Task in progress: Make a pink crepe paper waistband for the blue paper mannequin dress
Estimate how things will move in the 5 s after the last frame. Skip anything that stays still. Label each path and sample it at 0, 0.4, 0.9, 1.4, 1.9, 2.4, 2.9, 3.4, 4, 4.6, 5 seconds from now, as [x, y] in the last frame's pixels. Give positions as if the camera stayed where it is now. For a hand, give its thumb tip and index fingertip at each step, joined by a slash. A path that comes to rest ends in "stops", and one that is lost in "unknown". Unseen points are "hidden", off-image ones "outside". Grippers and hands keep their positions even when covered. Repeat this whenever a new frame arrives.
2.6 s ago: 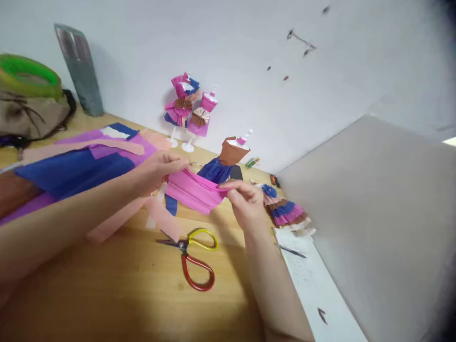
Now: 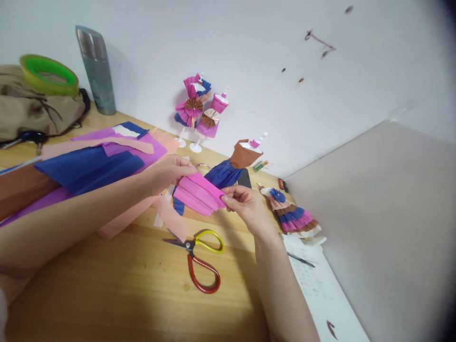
pink crepe paper sheet: [199, 195] [202, 195] [204, 191] [195, 213] [195, 212] [200, 206] [198, 195] stops
left hand: [200, 175]/[193, 182] [198, 177]/[195, 180] [205, 170]/[201, 175] unknown
right hand: [217, 196]/[220, 196] [222, 193]/[228, 199] [226, 189]/[229, 195] [210, 201]/[217, 208] [211, 196]/[219, 213] [213, 196]/[223, 207] [222, 189]/[224, 201] [222, 189]/[225, 202] [221, 187]/[227, 205] [220, 187]/[225, 203] [221, 190]/[226, 201]

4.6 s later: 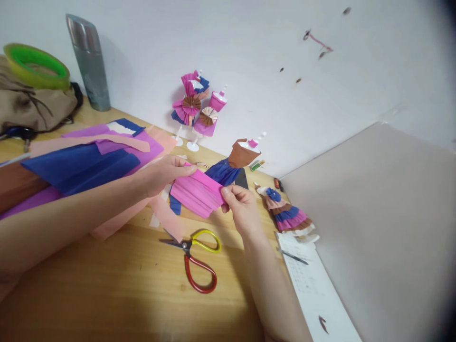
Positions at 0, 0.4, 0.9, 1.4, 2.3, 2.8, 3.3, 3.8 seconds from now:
left hand: [204, 171]/[203, 181] [206, 169]/[202, 181] [203, 167]/[198, 181] [202, 161]/[199, 177] [204, 167]/[198, 179] [201, 168]/[198, 180] [201, 169]/[197, 179] [207, 173]/[205, 175]
right hand: [218, 187]/[223, 203] [218, 190]/[223, 201] [220, 188]/[224, 203] [223, 184]/[227, 205] [224, 186]/[227, 202] [222, 186]/[225, 206] [214, 197]/[216, 181] [220, 188]/[223, 199]

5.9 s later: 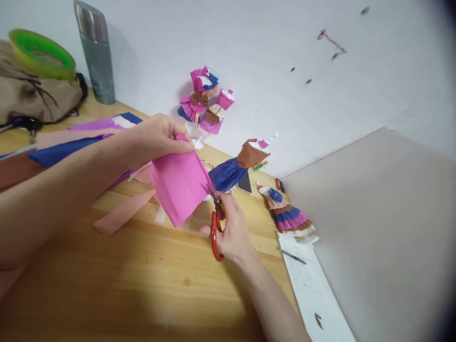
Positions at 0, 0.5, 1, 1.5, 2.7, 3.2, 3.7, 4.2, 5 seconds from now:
pink crepe paper sheet: hidden [182, 183] [182, 183] [182, 183] [184, 194] [186, 198] stops
scissors with red and yellow handles: [218, 214] [219, 212] [219, 213] [222, 215] [220, 218] [221, 219] [222, 220] stops
right hand: [197, 223]/[209, 193] [201, 216]/[211, 196] [206, 213]/[214, 196] [209, 213]/[214, 200] [201, 218]/[210, 205] [203, 215]/[210, 208] [203, 213]/[210, 212] [202, 213]/[212, 214] [205, 225]/[215, 222]

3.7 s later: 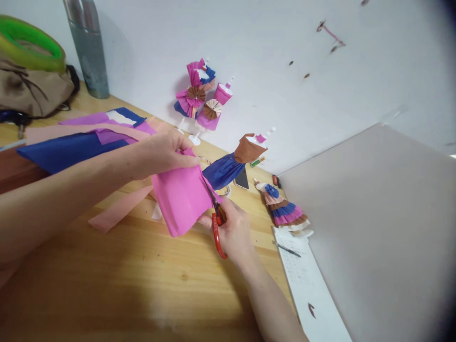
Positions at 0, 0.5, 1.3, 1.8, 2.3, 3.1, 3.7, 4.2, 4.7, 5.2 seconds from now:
pink crepe paper sheet: [182, 195] [182, 195] [185, 196] [185, 198] [188, 199] [185, 199] [190, 199] [178, 154] [196, 181] [206, 184]
scissors with red and yellow handles: [219, 216] [219, 215] [220, 217] [221, 218] [219, 216] [220, 217] [223, 218] [208, 236] [202, 238] [195, 232]
left hand: [197, 163]/[190, 170] [196, 163]/[188, 169] [198, 166]/[189, 172] [201, 169]/[192, 178] [201, 175]/[192, 183] [202, 174]/[194, 184] [202, 175]/[196, 185] [188, 126]/[182, 132] [206, 145]/[198, 149] [209, 148]/[199, 159]
right hand: [200, 209]/[207, 208] [199, 209]/[209, 210] [201, 221]/[212, 217] [201, 216]/[217, 217] [199, 216]/[208, 209] [200, 217]/[209, 213] [202, 219]/[213, 220] [200, 240]/[195, 218] [198, 247]/[191, 225] [242, 190]/[227, 185]

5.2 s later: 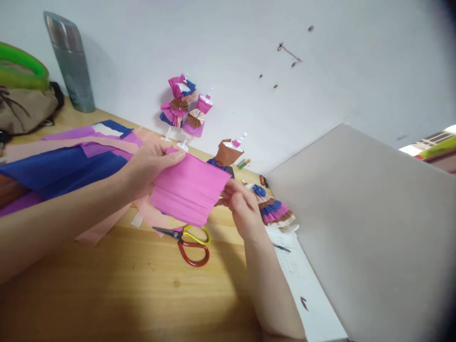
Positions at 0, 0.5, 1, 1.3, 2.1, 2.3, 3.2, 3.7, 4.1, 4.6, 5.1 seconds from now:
pink crepe paper sheet: [190, 188] [190, 181] [196, 186] [199, 186] [200, 187] [199, 187] [192, 184] [207, 187] [205, 191] [193, 212] [186, 213]
left hand: [190, 156]/[181, 166] [195, 167]/[194, 160] [192, 164]/[196, 163] [192, 165]/[199, 163] [187, 166]/[194, 164] [191, 165]/[192, 168] [186, 168]/[187, 167] [195, 170]/[192, 171] [192, 169]/[188, 173] [191, 202]/[188, 205] [182, 202]/[182, 206]
right hand: [222, 191]/[210, 188] [217, 176]/[218, 175] [223, 181]/[224, 179] [225, 179]/[226, 177] [227, 180]/[228, 176] [231, 175]/[226, 178] [218, 177]/[219, 179] [229, 178]/[232, 181] [230, 180]/[232, 185] [205, 197]/[212, 204] [205, 197]/[211, 201]

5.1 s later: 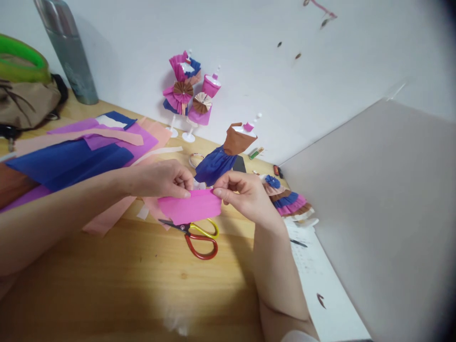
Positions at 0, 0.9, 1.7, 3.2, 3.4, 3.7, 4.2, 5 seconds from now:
pink crepe paper sheet: [190, 206] [196, 191] [202, 176] [195, 172] [193, 173] [192, 176] stops
left hand: [186, 195]/[186, 199] [184, 181]/[184, 184] [192, 160]/[192, 154] unknown
right hand: [211, 190]/[218, 194] [222, 179]/[224, 183] [232, 167]/[234, 169] [222, 173]/[222, 178] [220, 176]/[220, 177] [211, 179]/[214, 183] [211, 177]/[215, 185] [206, 180]/[209, 188]

